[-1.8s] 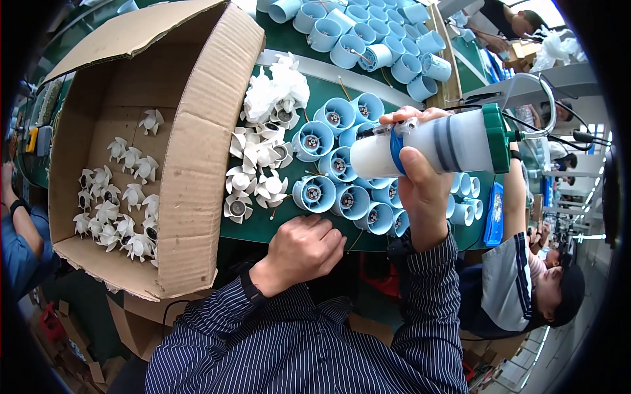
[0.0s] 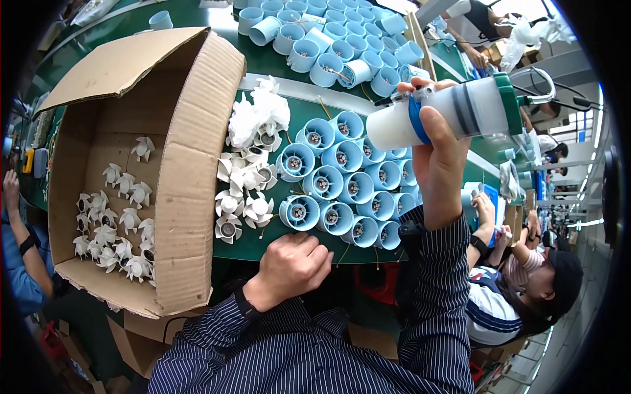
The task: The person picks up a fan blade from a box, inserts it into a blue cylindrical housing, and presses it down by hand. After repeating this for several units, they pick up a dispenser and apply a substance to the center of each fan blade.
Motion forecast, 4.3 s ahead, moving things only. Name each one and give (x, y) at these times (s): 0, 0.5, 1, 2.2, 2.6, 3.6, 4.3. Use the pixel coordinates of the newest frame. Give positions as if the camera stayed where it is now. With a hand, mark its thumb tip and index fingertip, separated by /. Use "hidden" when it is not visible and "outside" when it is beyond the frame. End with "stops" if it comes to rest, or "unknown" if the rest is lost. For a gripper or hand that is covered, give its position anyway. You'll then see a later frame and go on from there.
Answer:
white glue dispenser with green cap: (446, 112) (414, 91) (415, 92) (387, 93) (399, 100) hidden (499, 169)
left hand: (328, 254)/(315, 261) (329, 255)/(316, 262) (330, 254)/(316, 262) (331, 254)/(317, 261) (331, 254)/(317, 261) (332, 255)/(318, 260) (334, 274)/(318, 277)
right hand: (423, 109)/(433, 83) (387, 92)/(401, 71) (389, 91)/(403, 72) (355, 100)/(370, 71) (366, 111)/(383, 72) unknown

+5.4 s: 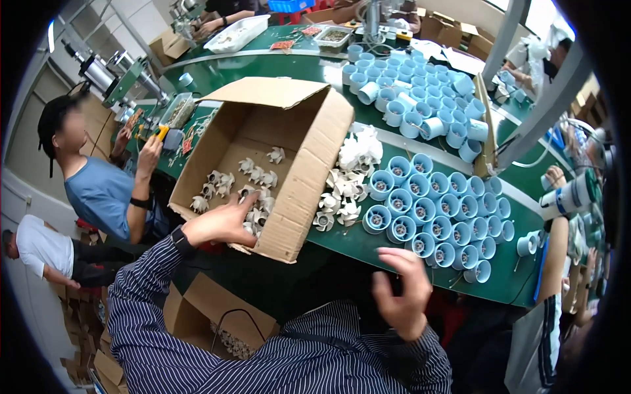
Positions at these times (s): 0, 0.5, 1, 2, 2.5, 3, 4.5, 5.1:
bunch of white fan blades: (248, 205) (251, 209) (242, 210) (344, 216) (429, 203) (427, 210) (438, 204) (434, 195)
white fan blade: hidden hidden hidden hidden (446, 209) (492, 265) hidden (478, 272)
left hand: (254, 244)/(253, 194) (257, 232)/(265, 196) (243, 218)/(250, 197) (344, 206)/(350, 200) (427, 182)/(436, 188) (433, 193)/(438, 196) (437, 186)/(448, 194) (427, 174)/(441, 182)
right hand: (379, 276)/(385, 256) (262, 258)/(253, 243) (262, 256)/(251, 241) (367, 228)/(379, 216) (452, 217)/(461, 212) (501, 266)/(495, 271) (495, 245)/(488, 241) (503, 246)/(501, 249)

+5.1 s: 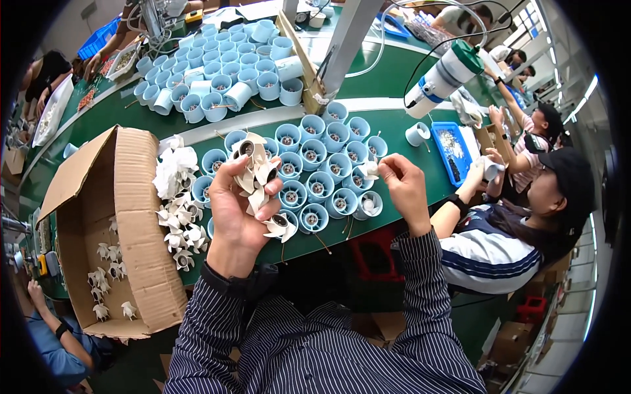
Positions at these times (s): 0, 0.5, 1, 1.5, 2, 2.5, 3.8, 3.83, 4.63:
bunch of white fan blades: (255, 173) (262, 180) (258, 179) (260, 175) (249, 180) (277, 190) (295, 199) (295, 199) (308, 216)
white fan blade: (369, 170) (361, 178) stops
white fan blade: (280, 227) (286, 229) (287, 230) (290, 230) (298, 210) (375, 143) (378, 148) stops
white fan blade: hidden hidden hidden hidden hidden hidden (317, 181) (317, 181) (354, 152)
left hand: (237, 156)/(260, 153) (245, 161)/(265, 156) (238, 163)/(261, 148) (236, 162)/(260, 142) (229, 167)/(246, 149) (269, 183)/(286, 173) (307, 188)/(314, 179) (308, 188)/(315, 179) (320, 207)/(323, 191)
right hand: (381, 164)/(381, 167) (367, 173)/(370, 172) (362, 179)/(366, 176) (356, 176)/(362, 169) (314, 211)/(319, 204) (388, 141)/(388, 144) (338, 195)/(335, 187) (336, 196)/(334, 188) (366, 146)/(369, 148)

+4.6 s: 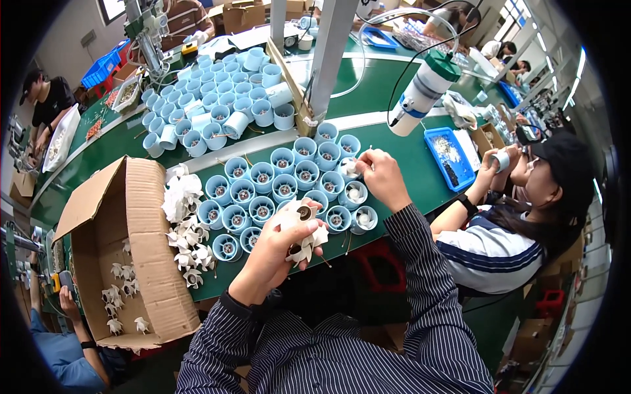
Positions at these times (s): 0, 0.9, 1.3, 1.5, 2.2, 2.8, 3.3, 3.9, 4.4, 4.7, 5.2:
bunch of white fan blades: (304, 231) (305, 228) (295, 225) (304, 227) (282, 224) (294, 229) (289, 228) (285, 230) (275, 231) (283, 225) (287, 228)
white fan blade: (304, 212) (307, 214) (302, 216) (309, 218) (360, 201) (383, 192) (329, 148) (329, 149) (325, 153) stops
left hand: (313, 222)/(318, 208) (319, 232)/(321, 208) (316, 235)/(318, 210) (315, 234)/(312, 203) (303, 231)/(301, 204) (315, 238)/(312, 210) (311, 237)/(310, 211) (305, 241)/(304, 210) (293, 235)/(291, 195) (302, 233)/(296, 193) (302, 235)/(298, 194)
right hand: (359, 162)/(363, 163) (347, 166)/(355, 167) (321, 194)/(323, 191) (317, 209)/(315, 205) (361, 158)/(360, 157) (391, 193)/(395, 191) (341, 144)/(345, 144) (331, 149)/(335, 146) (318, 155)/(324, 150) (292, 209)/(296, 200) (303, 208)/(301, 202)

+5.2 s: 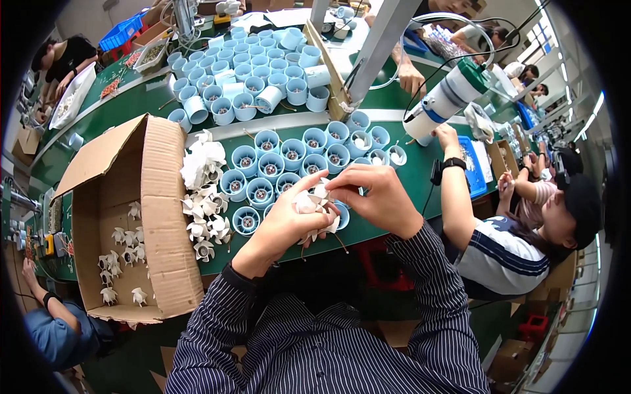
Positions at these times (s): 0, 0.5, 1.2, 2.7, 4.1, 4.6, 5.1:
bunch of white fan blades: (314, 209) (310, 211) (304, 218) (294, 211) (326, 221) (332, 221) (317, 227)
white fan blade: (320, 192) (359, 151) (383, 129) stops
white fan blade: hidden hidden hidden (314, 208) (388, 193) (388, 192) (400, 175)
blue cylindrical housing: (372, 203) (372, 203) (372, 203) (372, 203) (372, 203) (395, 192) (398, 177)
left hand: (331, 216)/(327, 176) (331, 216)/(328, 187) (321, 219)/(325, 208) (314, 210)/(318, 193) (341, 225)/(339, 207) (347, 226)/(344, 207) (334, 225)/(331, 211)
right hand: (335, 190)/(332, 184) (367, 158)/(358, 158) (393, 124)/(396, 127) (323, 208)/(324, 203) (397, 189)/(400, 191) (384, 191)/(391, 189) (393, 183)/(398, 173)

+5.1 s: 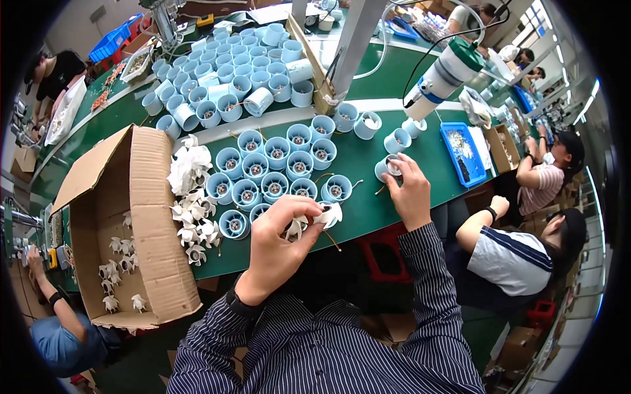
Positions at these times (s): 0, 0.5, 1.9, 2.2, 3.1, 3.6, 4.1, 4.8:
bunch of white fan blades: (304, 226) (296, 231) (287, 226) (286, 226) hidden hidden hidden hidden
white fan blade: (329, 214) (323, 215) (344, 107) (345, 114) stops
white fan blade: hidden hidden (291, 220) (289, 218) (342, 189) stops
white fan blade: hidden hidden hidden hidden (298, 236) (301, 223) (332, 148) (324, 151)
left hand: (322, 223)/(317, 208) (315, 224)/(311, 214) (307, 234)/(291, 209) (309, 231)/(298, 213) (315, 245)/(311, 213) (315, 234)/(307, 197) (288, 263)/(294, 237) (125, 301)/(117, 277)
right hand: (387, 175)/(391, 164) (371, 185)/(379, 169) (349, 113)/(354, 106) (312, 220)/(309, 207) (351, 183)/(354, 180) (324, 222)/(324, 212) (341, 142)/(345, 141) (324, 147)/(329, 145)

